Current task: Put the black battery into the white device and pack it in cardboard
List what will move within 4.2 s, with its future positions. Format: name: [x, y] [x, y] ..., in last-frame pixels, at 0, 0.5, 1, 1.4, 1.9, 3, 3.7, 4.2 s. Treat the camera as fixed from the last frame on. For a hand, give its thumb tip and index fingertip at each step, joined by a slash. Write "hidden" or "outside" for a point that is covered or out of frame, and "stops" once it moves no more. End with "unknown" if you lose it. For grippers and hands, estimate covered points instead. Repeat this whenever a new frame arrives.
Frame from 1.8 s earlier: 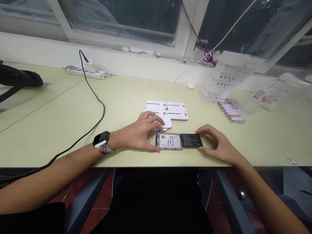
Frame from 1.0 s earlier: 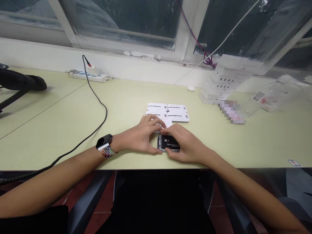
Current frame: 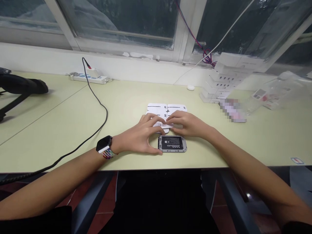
white back cover with stickers: [164, 124] [171, 129] [172, 140] [172, 143] [172, 143] [173, 144] [175, 145] [175, 148]
left hand: [162, 155]/[166, 136] [165, 139]/[168, 120] [167, 153]/[167, 135] [165, 155]/[167, 141] [162, 150]/[168, 142] [164, 152]/[167, 135] [166, 152]/[167, 142] [168, 145]/[162, 149]
right hand: [172, 128]/[166, 127] [179, 123]/[177, 126] [183, 148]/[177, 139] [186, 148]/[177, 141] [184, 150]/[177, 143] [186, 151]/[176, 138] [183, 150]/[186, 147] [182, 146]/[191, 152]

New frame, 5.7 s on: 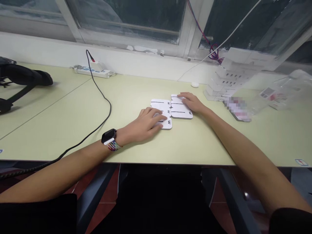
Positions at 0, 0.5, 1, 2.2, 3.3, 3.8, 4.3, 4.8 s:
white pocket Wi-Fi device: [182, 113] [179, 114] [180, 117] [183, 124] [175, 143] stops
white pocket Wi-Fi device: [180, 105] [178, 106] [178, 108] [182, 113] stops
left hand: [163, 124]/[167, 120] [165, 121]/[167, 109] unknown
right hand: [182, 99]/[177, 96] [176, 102]/[176, 97] [176, 105]/[175, 99] [186, 129]/[180, 126] [187, 134]/[186, 136] [186, 147]/[187, 151] [185, 144]/[181, 145] [184, 144]/[183, 148]

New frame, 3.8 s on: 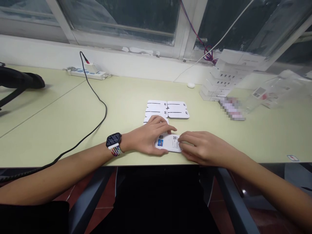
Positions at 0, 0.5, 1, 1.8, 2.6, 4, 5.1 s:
black battery: hidden hidden hidden [169, 145] [169, 145] [166, 144] [193, 140]
white back cover with stickers: [170, 142] [169, 142] [169, 142] [170, 137] [179, 111] stops
left hand: [168, 153]/[177, 133] [167, 153]/[177, 131] [168, 152]/[178, 130] [167, 155]/[179, 129] [165, 153]/[168, 132] [158, 150]/[165, 138] [159, 151]/[164, 134]
right hand: [184, 148]/[185, 151] [182, 144]/[178, 146] [181, 145]/[180, 149] [184, 142]/[178, 140] [188, 111]/[185, 110] [163, 141]/[162, 146] [200, 146]/[198, 134]

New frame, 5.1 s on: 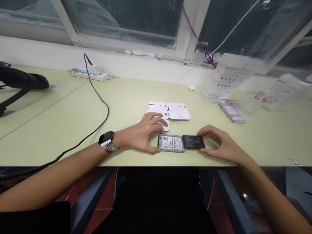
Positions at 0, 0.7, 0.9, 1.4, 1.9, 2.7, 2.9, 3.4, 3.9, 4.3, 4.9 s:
black battery: [194, 142] [193, 142] [193, 142] [193, 140] [175, 138] [173, 142] [173, 142] hidden hidden hidden hidden
white back cover with stickers: [179, 113] [179, 113] [179, 113] [179, 113] [179, 113] [179, 113] [179, 114] [175, 141] stops
right hand: [200, 148]/[199, 136] [199, 148]/[196, 136] [199, 147]/[195, 136] [198, 145]/[195, 130] [175, 146]/[168, 121] [185, 127]/[178, 118] [183, 122]/[179, 116] [178, 134]/[174, 136] [176, 135]/[176, 137] [176, 134]/[177, 138] [174, 140]/[179, 138]

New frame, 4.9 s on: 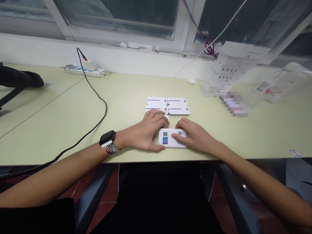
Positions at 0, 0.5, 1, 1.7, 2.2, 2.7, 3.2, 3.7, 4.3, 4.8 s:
white pocket Wi-Fi device: [173, 138] [175, 139] [175, 138] [175, 137] [180, 143] [181, 121] [176, 94] [176, 95] [175, 96] [175, 98]
left hand: [164, 148]/[170, 130] [164, 148]/[170, 142] [166, 145]/[169, 140] [168, 142]/[170, 141] [167, 149]/[169, 139] [160, 124]/[167, 118] [162, 122]/[167, 116] [162, 117]/[164, 105] stops
right hand: [173, 135]/[179, 133] [180, 149]/[186, 144] [179, 143]/[184, 145] [181, 145]/[186, 147] [195, 145]/[176, 137] [183, 127]/[176, 119] [178, 97]/[173, 94] [173, 98]/[172, 93] [172, 102]/[172, 97] [170, 103]/[170, 98]

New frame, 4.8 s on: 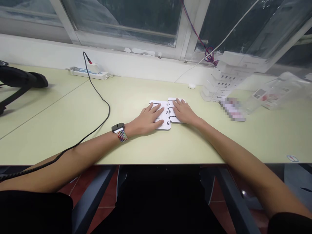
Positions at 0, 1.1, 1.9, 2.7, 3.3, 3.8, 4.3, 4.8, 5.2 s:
white pocket Wi-Fi device: [177, 119] [179, 125] [179, 125] [182, 121] stops
white pocket Wi-Fi device: [162, 125] [162, 125] [162, 125] [154, 134] [159, 136] stops
left hand: [163, 121]/[165, 108] [163, 120]/[165, 108] [162, 116]/[164, 105] [154, 104]/[159, 104] [160, 149]/[168, 128] [148, 143]/[156, 131] stops
right hand: [172, 106]/[171, 102] [173, 111]/[173, 105] [174, 111]/[174, 104] [157, 133]/[150, 131] [171, 133]/[168, 135] [171, 140]/[169, 143] [170, 137]/[168, 140] [171, 137]/[164, 140] [168, 147]/[162, 136]

